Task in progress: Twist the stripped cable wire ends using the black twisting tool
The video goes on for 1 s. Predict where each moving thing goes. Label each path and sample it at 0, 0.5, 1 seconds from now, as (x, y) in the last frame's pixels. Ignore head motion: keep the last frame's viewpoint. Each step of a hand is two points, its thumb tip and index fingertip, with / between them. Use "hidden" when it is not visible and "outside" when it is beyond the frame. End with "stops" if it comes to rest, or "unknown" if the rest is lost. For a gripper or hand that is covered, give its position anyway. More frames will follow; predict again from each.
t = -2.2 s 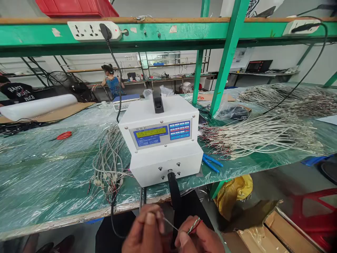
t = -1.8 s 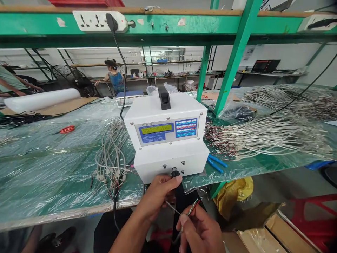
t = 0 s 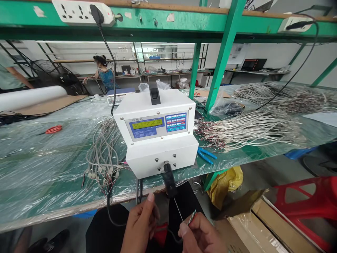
grey cable with stripped wire ends: hidden (179, 232) (178, 214)
left hand: (153, 193)/(159, 219) (175, 211)/(171, 229) (172, 164)/(164, 182)

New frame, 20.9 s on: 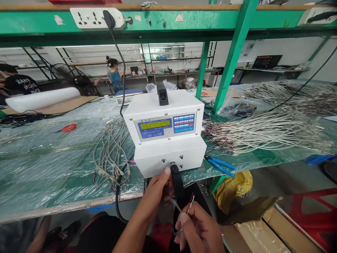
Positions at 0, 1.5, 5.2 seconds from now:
grey cable with stripped wire ends: (184, 214) (182, 205) (80, 159)
left hand: (170, 169)/(169, 187) (178, 166)/(173, 182) (180, 166)/(180, 183)
right hand: (179, 210)/(180, 228) (180, 197)/(179, 214) (185, 213)/(186, 228)

